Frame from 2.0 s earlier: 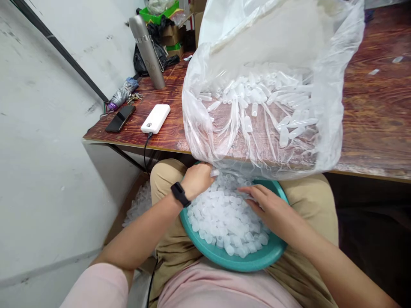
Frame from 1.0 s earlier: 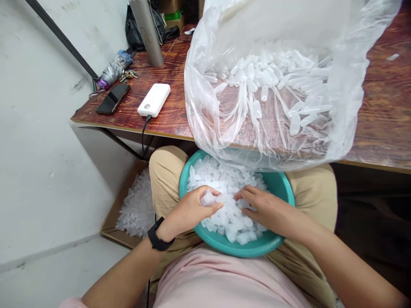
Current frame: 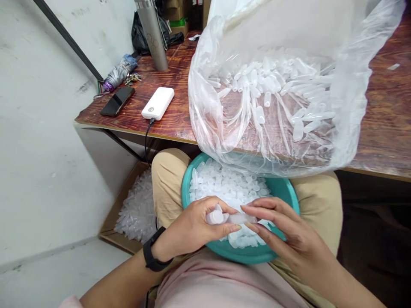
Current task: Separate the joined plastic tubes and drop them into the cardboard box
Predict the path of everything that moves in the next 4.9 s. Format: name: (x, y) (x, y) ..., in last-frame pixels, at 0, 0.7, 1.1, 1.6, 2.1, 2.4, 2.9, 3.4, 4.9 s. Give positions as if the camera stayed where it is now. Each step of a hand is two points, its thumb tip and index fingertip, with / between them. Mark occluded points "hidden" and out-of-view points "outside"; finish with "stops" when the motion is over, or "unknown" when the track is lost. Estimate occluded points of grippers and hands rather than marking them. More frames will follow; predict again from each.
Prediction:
bunch of translucent plastic tubes: (220, 216) (227, 231) (225, 227) (217, 214) (209, 201) (215, 211) (222, 228) (224, 230) hidden
left hand: (241, 228)/(236, 216) (243, 235)/(239, 225) (219, 218)/(225, 217) (194, 173)/(196, 178) (223, 210)/(218, 201) (231, 222)/(224, 213) (221, 221)/(232, 218) (228, 226)/(236, 220) (214, 175)/(217, 171)
right hand: (252, 223)/(240, 209) (249, 231)/(235, 209) (239, 214)/(228, 205) (236, 194)/(230, 189) (239, 195)/(234, 191) (242, 213)/(235, 204) (249, 227)/(234, 211) (249, 230)/(238, 207) (249, 198)/(240, 193)

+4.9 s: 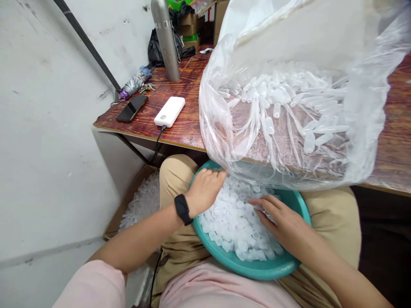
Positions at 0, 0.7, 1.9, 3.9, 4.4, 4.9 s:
bunch of translucent plastic tubes: hidden (237, 225) (246, 236) hidden hidden hidden
left hand: (221, 183)/(224, 179) (242, 233)/(242, 222) (243, 241)/(242, 233) (238, 235)/(240, 231) (206, 172)/(206, 170) (210, 181)/(209, 180)
right hand: (256, 209)/(247, 203) (255, 228)/(245, 212) (256, 246)/(243, 228) unknown

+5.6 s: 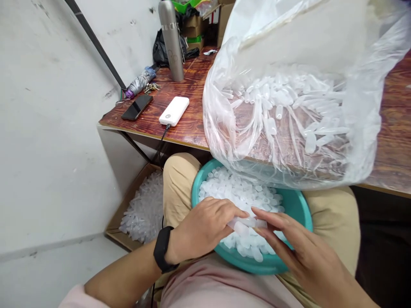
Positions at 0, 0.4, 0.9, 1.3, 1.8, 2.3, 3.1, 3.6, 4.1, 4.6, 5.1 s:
bunch of translucent plastic tubes: (241, 225) (239, 238) (239, 241) (164, 210) hidden hidden hidden hidden hidden hidden hidden
heap of translucent plastic tubes: (286, 93) (286, 93) (286, 93) (286, 93) (286, 93) (283, 97) (267, 121) (256, 171) (255, 209) stops
left hand: (236, 226)/(245, 219) (240, 242)/(244, 233) (238, 242)/(243, 236) (177, 216)/(178, 207) (200, 160)/(204, 148) (253, 66)/(248, 64) (270, 74)/(272, 84) (273, 107)/(276, 112) (262, 153)/(267, 157) (187, 183)/(189, 169) (180, 254)/(178, 244)
right hand: (263, 232)/(251, 209) (260, 243)/(250, 216) (259, 250)/(248, 225) (249, 216)/(240, 205) (285, 149)/(275, 143) (312, 73)/(317, 67) (283, 75)/(271, 85) (288, 90)/(267, 105) (300, 103)/(274, 114) (281, 140)/(257, 132) (245, 129)/(235, 117)

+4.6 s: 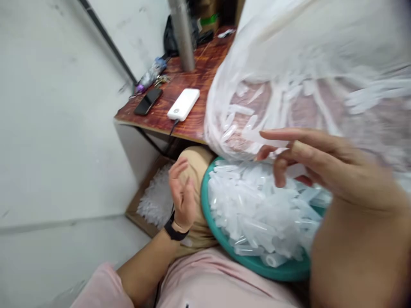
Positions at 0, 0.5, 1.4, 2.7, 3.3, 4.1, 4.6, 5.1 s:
left hand: (191, 182)/(193, 168) (185, 245)/(184, 236) (201, 185)/(212, 174) (220, 215)/(237, 210) (241, 220)/(257, 223) (249, 248)/(248, 236) (248, 243)/(245, 229) (247, 255)/(249, 244)
right hand: (295, 143)/(268, 132) (251, 131)/(241, 116) unknown

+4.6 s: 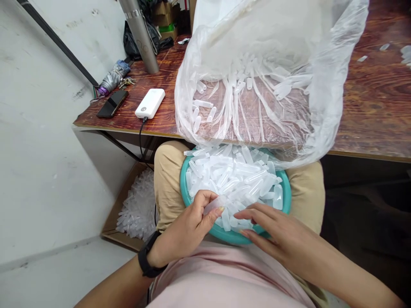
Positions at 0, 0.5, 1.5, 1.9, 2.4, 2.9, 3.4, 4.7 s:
bunch of translucent plastic tubes: (215, 206) (216, 216) (234, 225) (239, 207) (244, 221) (236, 230) (226, 213) (229, 234)
left hand: (219, 208)/(218, 200) (220, 219)/(222, 211) (237, 230)/(238, 222) (242, 216)/(240, 208) (243, 221)/(243, 215) (235, 231)/(238, 226) (233, 220)/(236, 212) (231, 235)/(234, 230)
right hand: (245, 229)/(235, 218) (239, 217)/(227, 206) (249, 229)/(239, 205) (255, 217)/(243, 197) (261, 213)/(249, 198) (252, 220)/(235, 215) (251, 219)/(244, 210) (244, 235)/(233, 215)

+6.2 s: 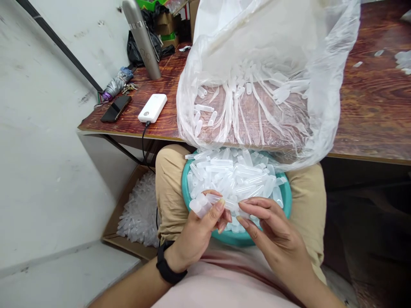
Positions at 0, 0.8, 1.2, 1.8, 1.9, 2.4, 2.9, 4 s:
bunch of translucent plastic tubes: (207, 204) (213, 215) (216, 205) (236, 205) (238, 205) (228, 205) (215, 218) (223, 231)
left hand: (222, 201)/(222, 199) (231, 213)/(226, 208) (231, 198)/(230, 198) (228, 206)/(227, 202) (230, 209)/(228, 209) (242, 207)/(237, 205) (240, 207)/(236, 207) (227, 228)/(234, 220)
right hand: (244, 216)/(238, 205) (248, 220)/(241, 197) (247, 200)/(233, 193) (241, 222)/(225, 218) (239, 221)/(226, 220) (261, 220)/(248, 210) (255, 211)/(247, 198) (247, 230)/(240, 213)

